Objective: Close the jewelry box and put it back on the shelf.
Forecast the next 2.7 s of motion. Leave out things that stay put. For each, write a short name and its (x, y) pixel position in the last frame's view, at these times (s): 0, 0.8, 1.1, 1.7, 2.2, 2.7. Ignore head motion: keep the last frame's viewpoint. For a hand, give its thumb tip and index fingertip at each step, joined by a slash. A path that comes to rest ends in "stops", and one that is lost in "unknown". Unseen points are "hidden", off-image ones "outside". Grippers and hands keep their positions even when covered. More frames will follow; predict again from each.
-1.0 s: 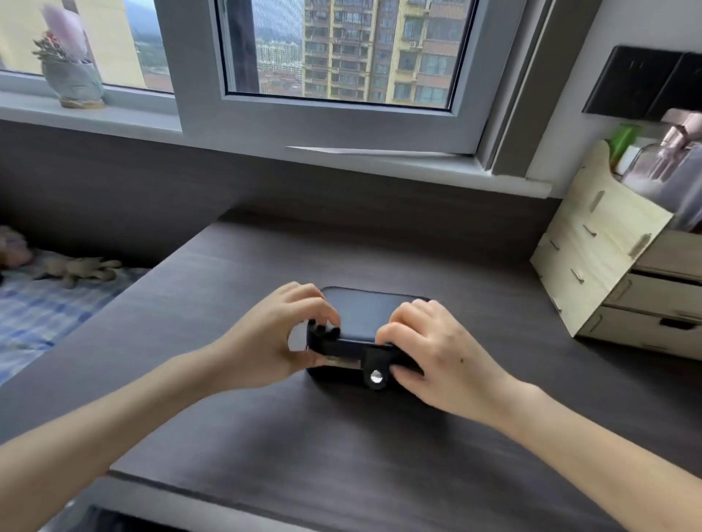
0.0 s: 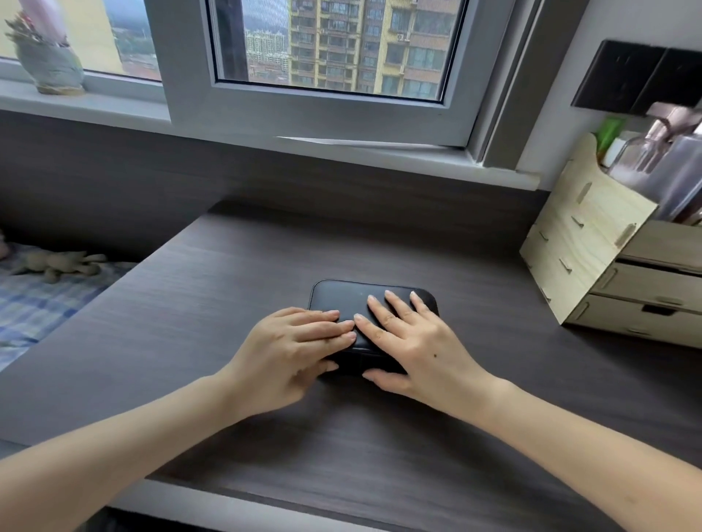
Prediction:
black jewelry box: (371, 326) (388, 311) (527, 155) outside outside outside
left hand: (339, 354)/(353, 335) (352, 346)/(344, 284) (472, 195)/(468, 123) outside outside outside
right hand: (366, 368)/(362, 319) (416, 355)/(430, 281) (546, 206)/(598, 133) outside outside outside

